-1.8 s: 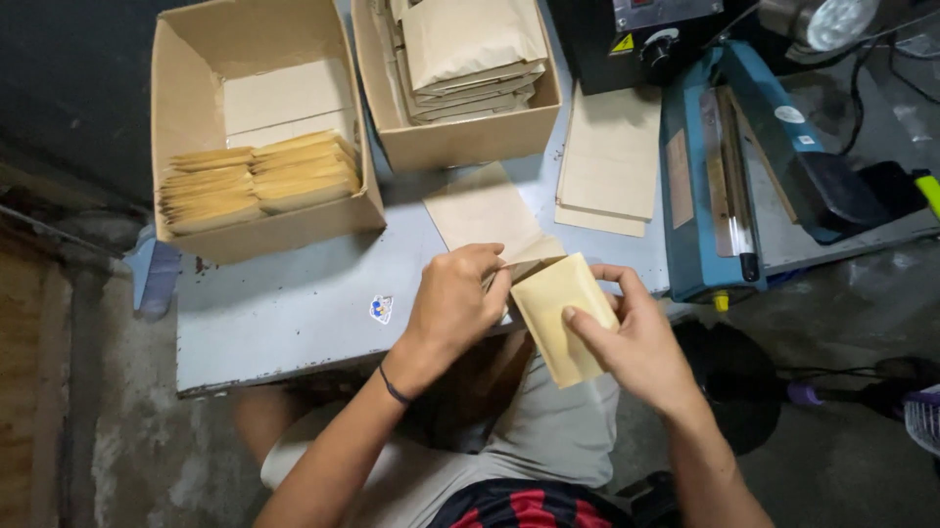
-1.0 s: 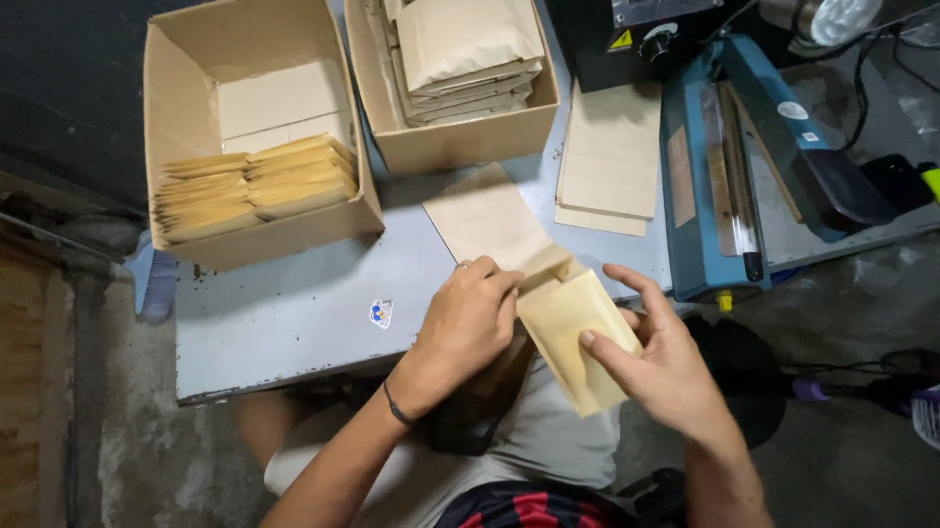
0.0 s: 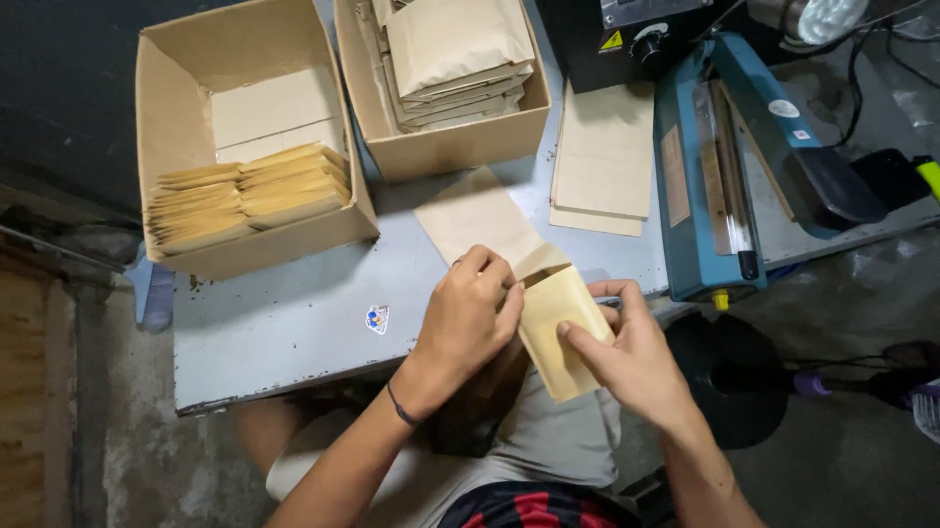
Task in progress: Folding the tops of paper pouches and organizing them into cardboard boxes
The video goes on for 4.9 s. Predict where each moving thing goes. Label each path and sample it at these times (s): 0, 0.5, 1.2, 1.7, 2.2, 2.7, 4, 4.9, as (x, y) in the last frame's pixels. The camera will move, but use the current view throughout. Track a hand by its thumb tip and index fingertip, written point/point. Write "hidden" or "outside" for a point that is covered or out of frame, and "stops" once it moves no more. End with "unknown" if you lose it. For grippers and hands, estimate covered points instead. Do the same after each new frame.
brown paper pouch: (485, 235) (508, 236) (490, 260) (476, 220) (454, 199) (461, 195) (455, 220) (452, 241)
small yellow packet: (566, 331) (560, 334) (553, 358) (539, 325) (529, 297) hidden hidden hidden
left hand: (515, 288)/(507, 289) (533, 290)/(523, 298) (475, 274)/(467, 248) (525, 259)/(501, 237) (507, 251)/(489, 235) (514, 267)/(492, 231) (370, 208)/(442, 128) (369, 226)/(390, 138)
right hand: (565, 331)/(589, 295) (569, 314)/(596, 259) (554, 330)/(555, 277) (537, 278)/(574, 241) (544, 285)/(551, 272) (535, 277)/(537, 264) (550, 285)/(549, 283) (552, 307)/(546, 303)

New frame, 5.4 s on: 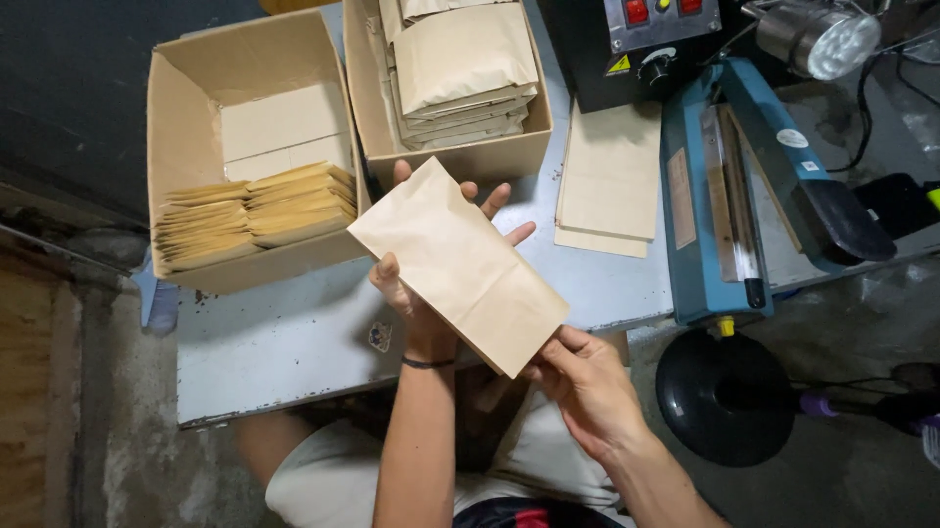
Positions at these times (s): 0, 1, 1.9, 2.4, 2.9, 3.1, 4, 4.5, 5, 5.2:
brown paper pouch: (458, 267) (471, 280) (488, 246) (482, 241) (481, 239) (482, 243) (513, 221) (506, 231) (503, 246) (504, 243)
left hand: (391, 257)/(404, 169) (388, 240)/(422, 208) (457, 289)/(482, 290) (474, 239)/(467, 211) (462, 203)/(469, 198) (477, 223)/(474, 199) (482, 243)/(453, 190) (465, 305)/(475, 216) (496, 258)/(492, 211) (488, 227)/(486, 219)
right hand: (536, 333)/(519, 328) (561, 309)/(555, 298) (526, 211)/(511, 208) (501, 209)/(493, 166) (511, 208)/(504, 190) (521, 205)/(506, 206) (545, 176)/(542, 191) (537, 173)/(528, 191) (519, 212)/(514, 195) (529, 207)/(527, 189)

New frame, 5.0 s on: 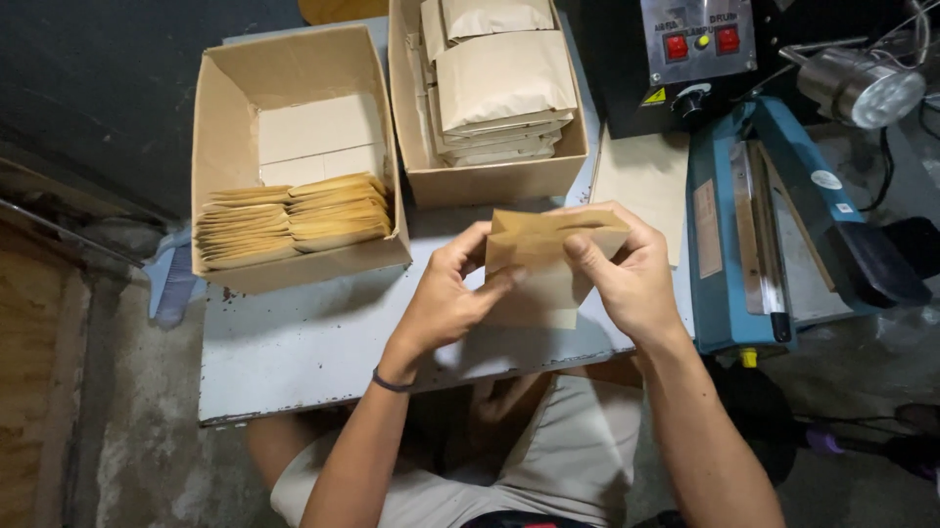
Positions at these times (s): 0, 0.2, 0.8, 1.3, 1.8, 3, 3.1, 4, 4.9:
brown paper pouch: (539, 267) (541, 264) (532, 272) (536, 257) (517, 276) (503, 241) (513, 248) (480, 199) (502, 225)
left hand: (530, 277)/(529, 232) (525, 247)/(524, 240) (537, 250)/(533, 238) (504, 220)/(479, 167) (561, 342)/(471, 201) (488, 263)/(479, 227) (484, 254)/(489, 224) (482, 211)/(472, 224) (501, 210)/(497, 214)
right hand: (560, 236)/(555, 219) (570, 232)/(569, 214) (569, 240)/(563, 248) (566, 235)/(566, 248) (595, 306)/(579, 246) (539, 257)/(551, 244) (545, 253)/(574, 187) (514, 286)/(526, 264) (544, 263)/(538, 235)

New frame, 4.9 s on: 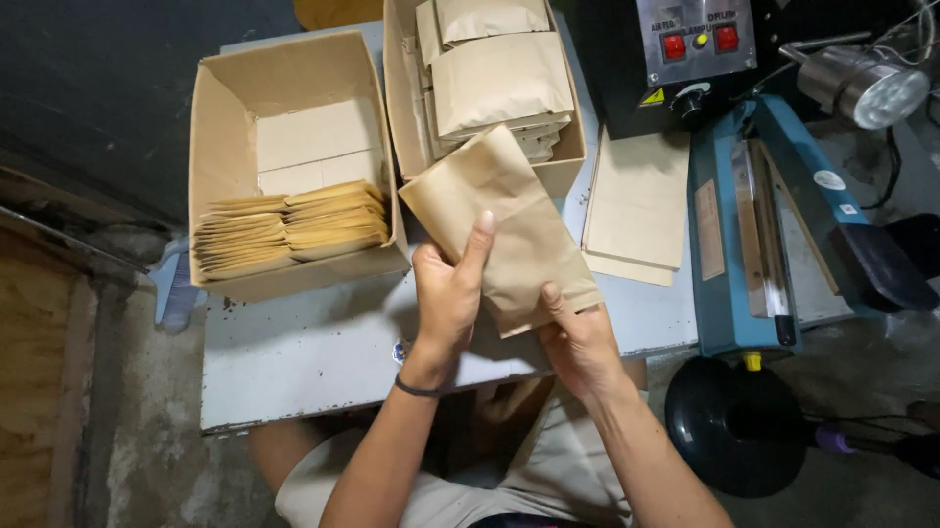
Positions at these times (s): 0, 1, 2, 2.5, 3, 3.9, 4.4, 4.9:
brown paper pouch: (499, 232) (504, 245) (519, 240) (509, 251) stops
left hand: (498, 217)/(494, 220) (502, 209)/(478, 200) (518, 286)/(497, 257) (497, 264)/(481, 252) (501, 234)/(488, 243) (470, 229)/(465, 260) (435, 227)/(462, 262) (457, 225)/(470, 251)
right hand: (542, 270)/(537, 240) (515, 310)/(517, 278) (518, 280)/(530, 240) (506, 279)/(509, 248) (542, 224)/(536, 230) (564, 217)/(549, 238) (560, 215)/(543, 244) (568, 218)/(540, 238)

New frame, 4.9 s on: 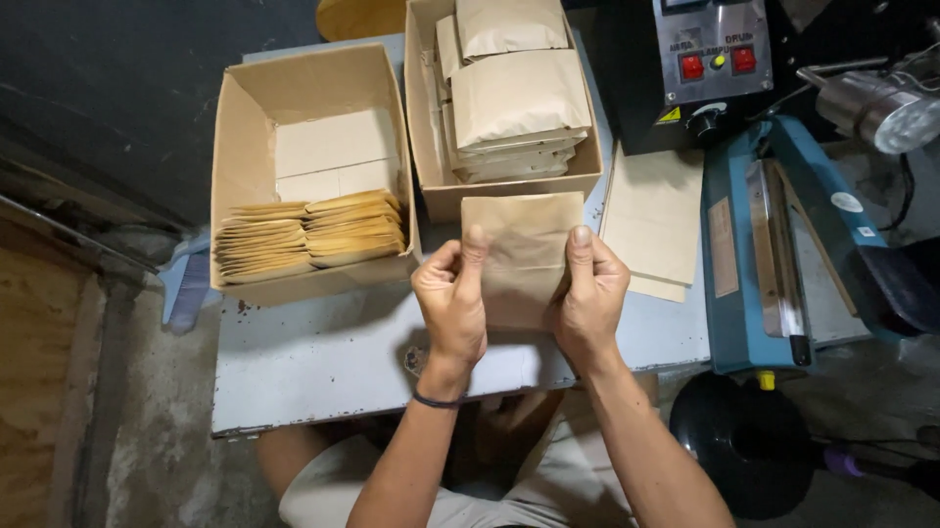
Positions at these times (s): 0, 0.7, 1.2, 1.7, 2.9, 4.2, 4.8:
brown paper pouch: (521, 263) (517, 267) (520, 266) (518, 279) (523, 300) (530, 314) (526, 299)
left hand: (476, 235)/(487, 260) (452, 246)/(469, 254) (463, 236)/(475, 244) (474, 253)/(482, 276) (473, 266)/(469, 297) (499, 272)/(492, 251) (509, 269)/(503, 268)
right hand: (585, 231)/(555, 250) (588, 233)/(572, 264) (589, 235)/(573, 261) (559, 244)/(563, 266) (527, 305)/(520, 247) (545, 267)/(541, 261) (561, 258)/(576, 235)

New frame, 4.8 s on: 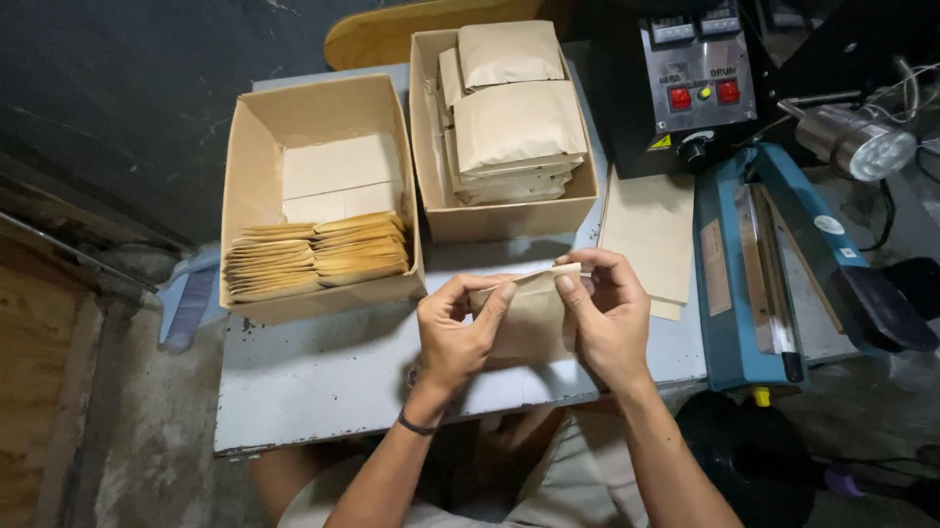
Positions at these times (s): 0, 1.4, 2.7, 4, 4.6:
left hand: (513, 287)/(507, 286) (546, 282)/(562, 266) (507, 295)/(504, 269) (512, 278)/(509, 279) (503, 268)/(489, 246)
right hand: (562, 276)/(576, 254) (550, 281)/(558, 273) (583, 261)/(578, 267) (599, 263)/(596, 267) (590, 263)/(591, 264)

